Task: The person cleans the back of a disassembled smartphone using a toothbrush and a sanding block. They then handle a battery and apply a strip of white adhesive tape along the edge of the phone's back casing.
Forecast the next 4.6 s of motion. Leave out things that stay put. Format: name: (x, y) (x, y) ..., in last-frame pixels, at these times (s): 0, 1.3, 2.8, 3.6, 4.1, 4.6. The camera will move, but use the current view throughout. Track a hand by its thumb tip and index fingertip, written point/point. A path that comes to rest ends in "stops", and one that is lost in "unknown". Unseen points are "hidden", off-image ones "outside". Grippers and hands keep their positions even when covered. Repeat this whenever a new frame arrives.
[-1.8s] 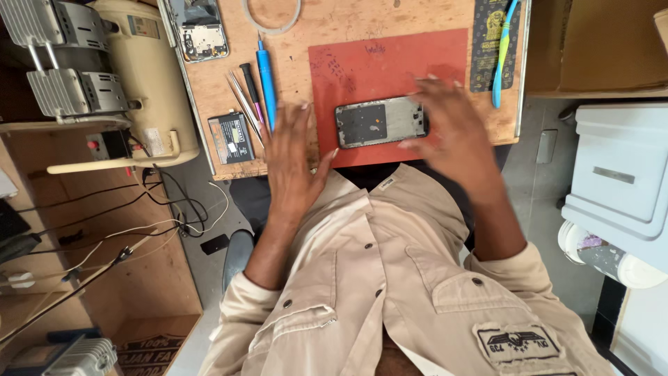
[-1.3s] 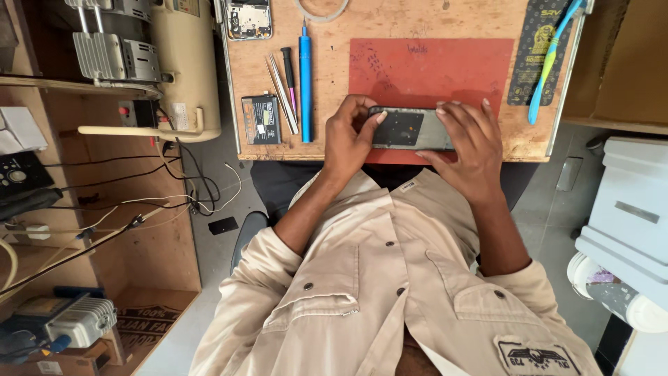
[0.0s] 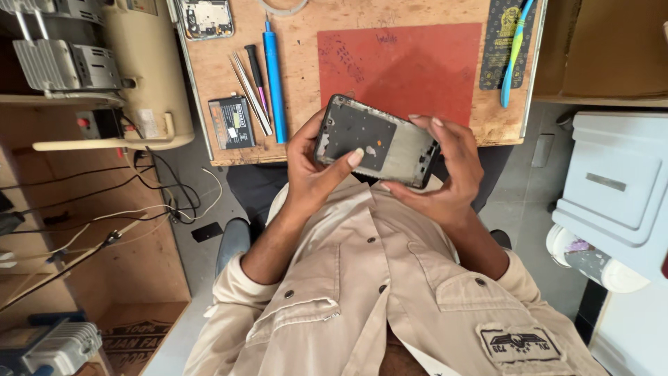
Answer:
black and silver smartphone frame: (377, 143) (488, 284) (383, 185) (368, 222) (378, 210) (362, 249)
blue and green toothbrush: (516, 47) (516, 47) (443, 136) (503, 133) (415, 164) (485, 195)
left hand: (360, 153)/(348, 104) (416, 350)/(459, 318) (337, 213)/(374, 135) (303, 224)/(380, 153) (332, 241)/(376, 157) (277, 251)/(380, 168)
right hand: (382, 176)/(434, 116) (563, 293)/(541, 220) (437, 156)/(411, 138) (493, 138)/(503, 113) (416, 173)/(400, 158) (492, 192)/(498, 169)

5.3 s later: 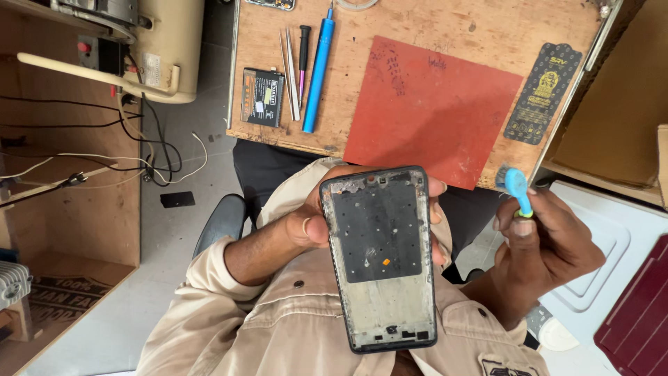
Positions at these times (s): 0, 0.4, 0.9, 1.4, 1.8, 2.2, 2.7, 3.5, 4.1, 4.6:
black and silver smartphone frame: (381, 259) (381, 253) (379, 250) (370, 244) (362, 217) (362, 199) (372, 175) (359, 151) (354, 148) (353, 149)
blue and green toothbrush: (524, 214) (520, 212) (519, 210) (517, 208) (515, 205) (515, 204) (392, 248) (394, 208) (436, 223) (428, 226)
left hand: (311, 228)/(432, 185) (313, 225)/(428, 188) (313, 217)/(429, 192) (303, 185)/(427, 179) (301, 147)/(420, 162) (313, 130)/(420, 149) (329, 121)/(406, 130) (317, 100)/(393, 100) (309, 94)/(385, 89) (310, 95)/(384, 89)
right hand: (523, 214)/(531, 191) (517, 212)/(524, 191) (516, 210)/(525, 188) (514, 210)/(517, 189) (513, 206)/(516, 185) (511, 205)/(518, 185) (405, 252)/(364, 225) (400, 235)/(366, 209) (442, 234)/(416, 209) (434, 241)/(394, 210)

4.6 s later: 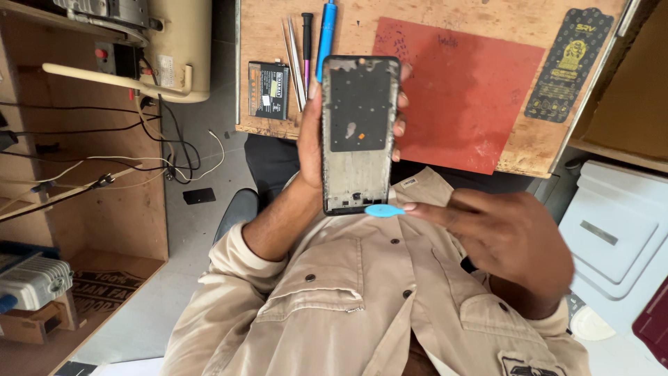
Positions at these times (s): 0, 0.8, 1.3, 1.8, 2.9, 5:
black and silver smartphone frame: (359, 137) (348, 137) (341, 136) (340, 137) (359, 146) (463, 132)
blue and green toothbrush: (440, 214) (488, 204) (494, 200) (497, 199) (535, 91) (534, 131)
left hand: (311, 82)/(390, 70) (295, 88)/(378, 70) (282, 87)/(372, 66) (282, 90)/(369, 67) (301, 103)/(392, 77) outside
right hand: (448, 230)/(404, 199) (506, 215)/(465, 189) (496, 217)/(474, 186) (500, 214)/(482, 184) (511, 115)/(521, 84) (445, 164)/(445, 149)

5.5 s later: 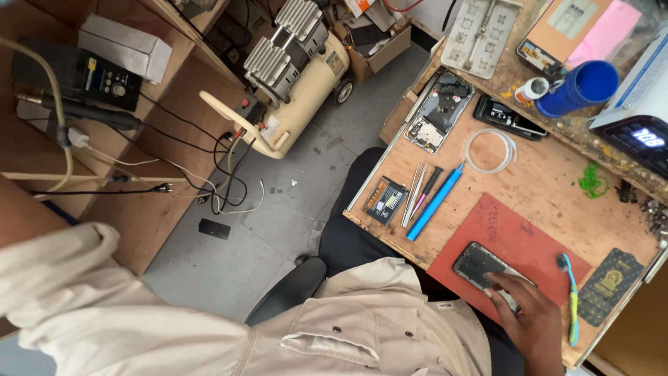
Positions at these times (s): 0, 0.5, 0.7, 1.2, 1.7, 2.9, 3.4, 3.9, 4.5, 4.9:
turquoise plastic basket of supplies: hidden (335, 122) (422, 167) (456, 188) (454, 192) hidden hidden hidden hidden hidden
thin roll of white tape: hidden (391, 78) (480, 135) (534, 173) (571, 224) (609, 313) (578, 313) (513, 256) (489, 321) (467, 327)
left hand: (69, 63)/(59, 68) (281, 195)/(280, 209) (344, 229)/(342, 239) (363, 246)/(361, 253) (365, 250)/(359, 259) unknown
right hand: (490, 292)/(493, 277) (493, 269)/(497, 257) (544, 241)/(554, 234) (543, 202)/(552, 203) (565, 257)/(582, 253) (627, 362)/(617, 352) (600, 342)/(585, 339) (539, 284)/(543, 279) (499, 330)/(506, 324) (486, 328)/(484, 321)

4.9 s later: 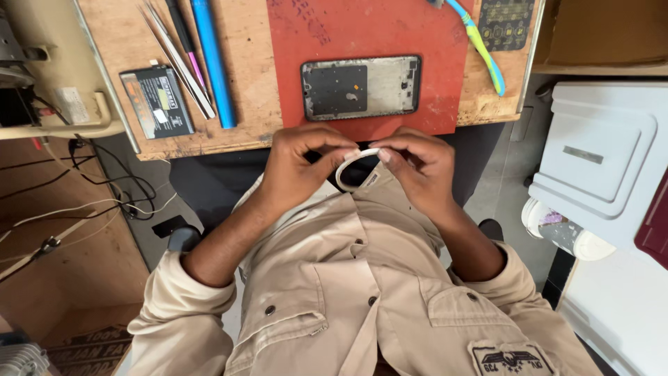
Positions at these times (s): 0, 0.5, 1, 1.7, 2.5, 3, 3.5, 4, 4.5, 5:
thin roll of white tape: (361, 169) (376, 186) (379, 186) (358, 179) (341, 173) (291, 164) (293, 166) (296, 169) (289, 165) (284, 166)
left hand: (350, 151)/(352, 145) (350, 159)/(357, 149) (349, 157)/(357, 151) (364, 183)/(368, 172) (342, 175)/(342, 165) (308, 164)/(304, 149) (310, 158)/(306, 152) (297, 158)/(296, 150) (286, 161)/(282, 148) (284, 157)/(281, 150)
right hand: (383, 151)/(378, 145) (385, 144)/(373, 155) (381, 150)/(369, 159) (373, 180)/(372, 158) (356, 170)/(353, 161) outside outside (319, 159)/(317, 146) (313, 163)/(311, 149) (310, 168)/(310, 157)

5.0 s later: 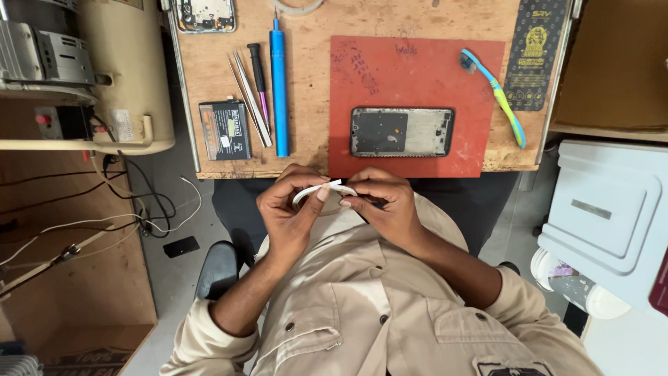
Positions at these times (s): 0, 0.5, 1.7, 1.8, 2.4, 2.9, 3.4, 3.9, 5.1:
thin roll of white tape: (324, 197) (322, 193) (276, 201) (278, 199) (289, 196) (296, 198) stops
left hand: (327, 189)/(325, 183) (322, 182)/(322, 174) (277, 185)/(274, 181) (278, 184)/(275, 180) (290, 182)/(289, 179) (294, 182)/(295, 178) (289, 181)/(295, 179) (290, 181)/(294, 178) (295, 185)/(293, 181)
right hand: (345, 201)/(346, 191) (342, 199)/(339, 187) (307, 174)/(305, 168) (301, 174)/(298, 167) (298, 176)/(297, 169) (297, 174)/(295, 169) (298, 174)/(297, 170) (296, 176)/(299, 173) (302, 171)/(301, 166)

